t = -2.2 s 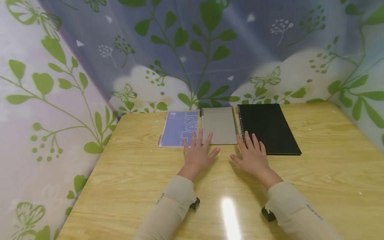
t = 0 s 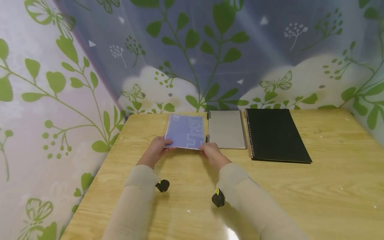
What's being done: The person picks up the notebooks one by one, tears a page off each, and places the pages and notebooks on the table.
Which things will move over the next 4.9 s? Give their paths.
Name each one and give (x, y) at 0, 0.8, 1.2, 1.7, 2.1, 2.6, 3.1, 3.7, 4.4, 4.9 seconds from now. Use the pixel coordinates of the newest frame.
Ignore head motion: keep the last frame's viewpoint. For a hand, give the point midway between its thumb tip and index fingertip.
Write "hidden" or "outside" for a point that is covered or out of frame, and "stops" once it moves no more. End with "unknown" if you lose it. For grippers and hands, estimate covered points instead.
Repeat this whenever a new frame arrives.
purple spiral notebook: (185, 132) (174, 161) (174, 168) (176, 168) (173, 169) (164, 168) stops
left hand: (174, 140) (157, 172) (156, 182) (176, 176) (157, 163) (115, 164) (116, 173) (154, 154) (159, 152) (158, 151)
right hand: (199, 147) (192, 168) (193, 173) (188, 163) (187, 154) (189, 153) unknown

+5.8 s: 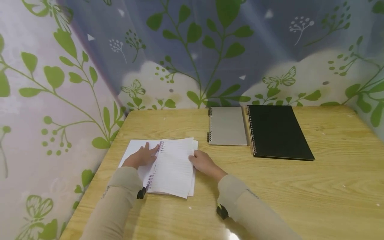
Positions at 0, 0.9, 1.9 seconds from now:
right hand: (192, 157) (189, 177) (190, 178)

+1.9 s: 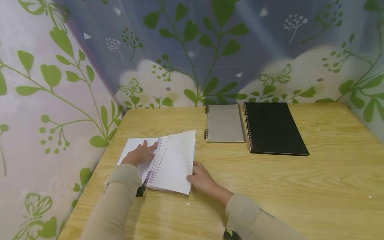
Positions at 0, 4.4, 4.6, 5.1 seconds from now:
white lined page: (175, 163) (338, 132) stops
left hand: (157, 146) (117, 165) (120, 164) (138, 160)
right hand: (188, 175) (323, 138) (283, 129) (208, 144)

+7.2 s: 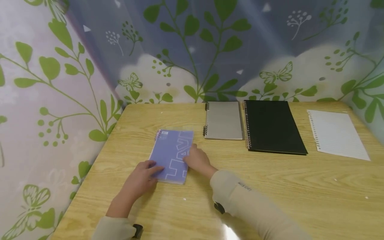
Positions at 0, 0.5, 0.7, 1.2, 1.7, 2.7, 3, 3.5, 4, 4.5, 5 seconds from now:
gray spiral notebook: (224, 120) (224, 120) (224, 120) (224, 120) (224, 120) (220, 120) (219, 119) (218, 125) (216, 148) (215, 153) (215, 152)
left hand: (162, 170) (161, 172) (161, 172) (159, 170) (182, 146) (209, 129) (208, 128) (203, 135) (200, 160) (198, 162) (203, 153)
right hand: (190, 149) (189, 151) (190, 150) (187, 148) (231, 124) (233, 128) (234, 128) (232, 130) (233, 149) (233, 155) (226, 143)

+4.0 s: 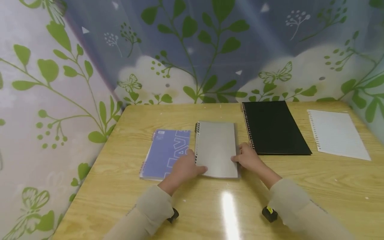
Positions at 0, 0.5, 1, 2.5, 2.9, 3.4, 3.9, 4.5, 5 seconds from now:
gray spiral notebook: (216, 149) (214, 154) (214, 153) (208, 154) stops
left hand: (200, 161) (198, 163) (202, 154) (158, 147) (159, 152) (181, 144) (192, 140) stops
right hand: (233, 150) (232, 156) (226, 144) (221, 137) (222, 137) (220, 138) (225, 139) (227, 145) (228, 146)

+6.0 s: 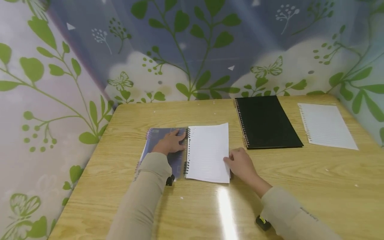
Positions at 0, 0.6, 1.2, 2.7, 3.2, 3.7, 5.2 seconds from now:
white lined page: (208, 153) (210, 154) (218, 146) hidden hidden (363, 170) (363, 170)
left hand: (186, 138) (186, 138) (186, 138) (153, 157) (151, 150) (154, 141) (219, 167)
right hand: (227, 158) (231, 160) (234, 151) unknown

